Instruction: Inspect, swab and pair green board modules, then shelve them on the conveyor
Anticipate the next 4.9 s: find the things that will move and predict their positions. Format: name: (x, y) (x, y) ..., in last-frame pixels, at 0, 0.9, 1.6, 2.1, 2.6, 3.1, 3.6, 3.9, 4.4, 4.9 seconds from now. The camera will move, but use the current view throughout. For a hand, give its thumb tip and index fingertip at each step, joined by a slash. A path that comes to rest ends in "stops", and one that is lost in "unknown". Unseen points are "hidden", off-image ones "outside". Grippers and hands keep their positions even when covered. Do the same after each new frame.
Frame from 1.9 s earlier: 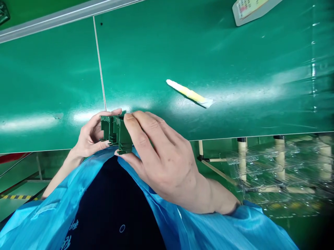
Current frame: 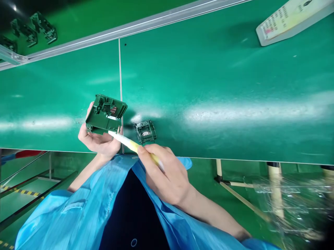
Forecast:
white and yellow swab stick: (135, 147) (123, 150) (125, 153) (204, 107) (201, 109) stops
green board module: (106, 115) (106, 117) (106, 115) (121, 120) (111, 127) (137, 142) (137, 141) (134, 136) (132, 138) (132, 139)
green board module: (146, 131) (146, 131) (146, 131) (146, 131) (151, 131) (163, 135) (163, 136) (160, 135) (157, 139) (157, 141)
left hand: (122, 127)/(88, 119) (119, 126)/(87, 122) (119, 124)/(86, 119) (123, 140)/(106, 112) (116, 139)/(104, 107) (143, 154)/(145, 114) (141, 155)/(146, 120) (138, 155)/(139, 117) (133, 151)/(130, 119) (134, 154)/(131, 121)
right hand: (147, 157)/(136, 149) (132, 161)/(123, 158) (134, 175)/(123, 167) (189, 125)/(202, 102) (147, 143)/(151, 117) (158, 153)/(160, 119) (158, 154)/(158, 118) (152, 150)/(156, 116) (149, 151)/(155, 121) (150, 153)/(156, 123)

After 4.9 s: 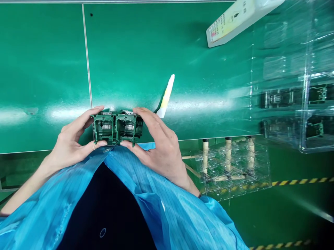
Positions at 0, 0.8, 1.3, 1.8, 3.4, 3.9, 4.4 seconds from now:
green board module: (104, 128) (106, 128) (93, 110) (90, 111) (236, 73) hidden hidden
green board module: (129, 127) (127, 126) (137, 110) (143, 129) (279, 91) outside hidden
left hand: (107, 142)/(102, 108) (108, 140)/(105, 109) (81, 116)/(91, 121) (74, 119)/(86, 136) unknown
right hand: (122, 139)/(127, 109) (123, 139)/(126, 110) (140, 124)/(134, 117) (151, 139)/(152, 142) (237, 92)/(263, 62) outside outside

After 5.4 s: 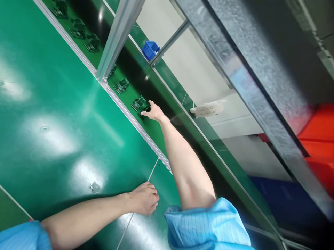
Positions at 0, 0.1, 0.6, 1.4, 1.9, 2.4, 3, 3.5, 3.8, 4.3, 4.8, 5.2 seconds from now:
green board module: (138, 104) (137, 102) (168, 139) (117, 225) (110, 212) (113, 214) (110, 219) (110, 220) (117, 233) (112, 224) (107, 217) (107, 225)
green board module: (145, 107) (143, 105) (179, 148) outside outside outside outside outside outside outside outside outside
left hand: (157, 208)/(153, 202) (157, 209)/(153, 203) (160, 192)/(158, 186) outside/(140, 221) (129, 230)/(134, 229) (135, 242)/(135, 234) (133, 241)/(132, 239) (132, 245)/(134, 240) outside outside outside/(129, 213) outside/(131, 233)
right hand: (140, 111)/(147, 101) (137, 106)/(146, 97) (162, 148)/(176, 137) outside/(151, 248) outside/(143, 240) outside/(143, 243) outside/(142, 242) outside/(140, 242) outside outside outside/(138, 243) outside

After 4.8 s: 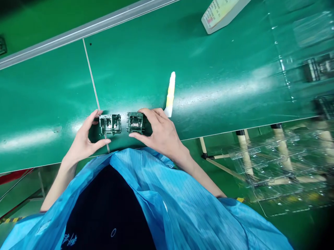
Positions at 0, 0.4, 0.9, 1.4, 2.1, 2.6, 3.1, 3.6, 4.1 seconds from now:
green board module: (110, 124) (102, 128) (101, 131) (106, 133) (108, 135) (107, 133) (108, 136) (107, 139) (107, 141)
green board module: (136, 123) (114, 130) (115, 133) (132, 127) (135, 132) (128, 137) (128, 137) (129, 140) (127, 142)
left hand: (109, 139)/(97, 108) (110, 141)/(103, 115) (110, 145)/(100, 116) (119, 152)/(95, 112) (116, 151)/(99, 116) (113, 150)/(97, 118) (114, 147)/(102, 117) (116, 155)/(101, 122) (115, 155)/(101, 123)
right hand: (129, 132)/(135, 111) (113, 135)/(113, 111) (113, 141)/(108, 118) (125, 142)/(128, 102) (124, 149)/(130, 109) (121, 151)/(120, 120) (119, 151)/(123, 119) (119, 162)/(123, 124) (118, 158)/(120, 127)

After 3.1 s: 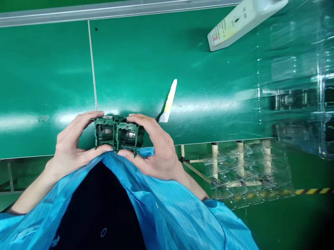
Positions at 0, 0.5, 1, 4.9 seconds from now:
left hand: (110, 144)/(103, 112) (111, 152)/(102, 117) (109, 152)/(100, 118) (18, 6)/outside
right hand: (117, 150)/(127, 118) (115, 160)/(125, 123) (114, 157)/(122, 125) unknown

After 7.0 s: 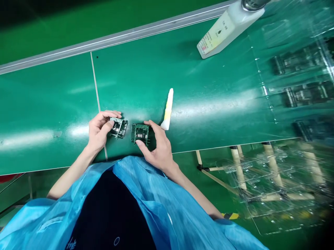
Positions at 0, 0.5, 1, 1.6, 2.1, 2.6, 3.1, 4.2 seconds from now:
green board module: (118, 128) (116, 127) (119, 129) (118, 130) (118, 129) (119, 128) (112, 128) (108, 134)
green board module: (141, 134) (139, 134) (139, 134) (141, 135) (132, 135) (140, 132) (132, 129) (125, 136)
left hand: (115, 119)/(116, 117) (116, 121)/(113, 113) (121, 124)/(116, 122) (119, 129)/(118, 117) (129, 128)/(132, 122) (109, 139)/(103, 114) (117, 140)/(113, 117) (114, 146)/(105, 120)
right hand: (137, 139)/(145, 118) (135, 140)/(142, 120) (135, 141)/(143, 120) (135, 141)/(143, 123) (118, 145)/(136, 120) (132, 148)/(142, 119) (122, 140)/(127, 114) (125, 147)/(121, 123)

